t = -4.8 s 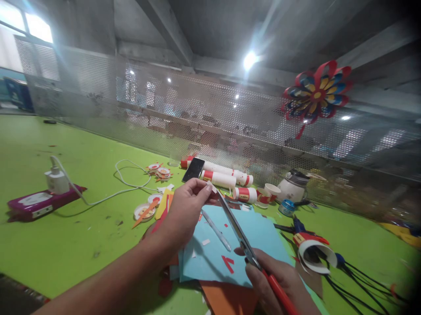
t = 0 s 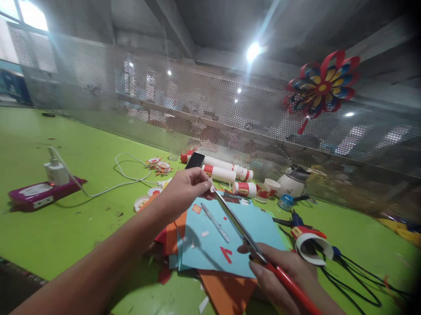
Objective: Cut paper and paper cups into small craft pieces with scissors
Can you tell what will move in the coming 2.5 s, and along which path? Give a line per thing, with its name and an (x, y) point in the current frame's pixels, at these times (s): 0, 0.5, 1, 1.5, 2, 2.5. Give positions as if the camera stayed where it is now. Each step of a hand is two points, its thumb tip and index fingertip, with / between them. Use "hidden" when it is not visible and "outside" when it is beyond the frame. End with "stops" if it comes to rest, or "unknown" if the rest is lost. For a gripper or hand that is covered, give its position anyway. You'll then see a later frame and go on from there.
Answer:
right hand: (254, 261)/(238, 255) (257, 272)/(241, 260) (249, 263)/(240, 242) (245, 263)/(238, 245) (246, 261)/(237, 244) unknown

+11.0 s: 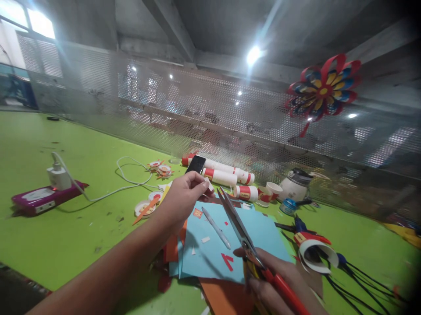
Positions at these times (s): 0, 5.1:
left hand: (212, 182)/(209, 187) (215, 190)/(210, 194)

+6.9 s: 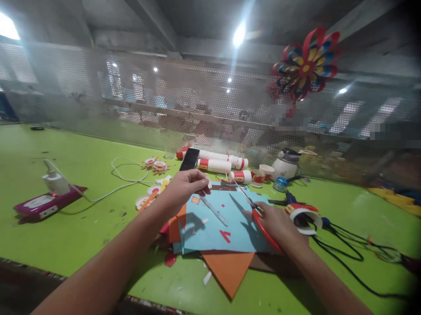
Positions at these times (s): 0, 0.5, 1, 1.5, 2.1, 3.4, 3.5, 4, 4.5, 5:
red-handled scissors: (254, 207) (255, 212) (253, 212) (251, 212) (253, 214) (252, 215) (253, 216) (252, 215) (253, 215) (256, 211)
small white paper cup piece: (209, 185) (218, 203) (217, 207) (213, 207) hidden hidden hidden hidden hidden hidden
red V-shaped paper piece: (226, 235) (226, 235) (226, 235) (226, 235) (226, 235) (227, 236) (228, 237) hidden hidden (227, 211)
left hand: (213, 182)/(210, 187) (223, 200)/(217, 205) (220, 205)/(217, 210) (216, 204)/(212, 205) (210, 211)/(204, 215) (224, 232)/(225, 233) (223, 233)/(225, 234) unknown
right hand: (249, 211)/(253, 208) (255, 217)/(258, 213) (255, 218)/(256, 213) (256, 223)/(258, 217) (254, 222)/(261, 219) (258, 224)/(260, 218) (258, 225)/(260, 218) (259, 225)/(259, 218) (258, 224)/(258, 217) (259, 221)/(260, 214)

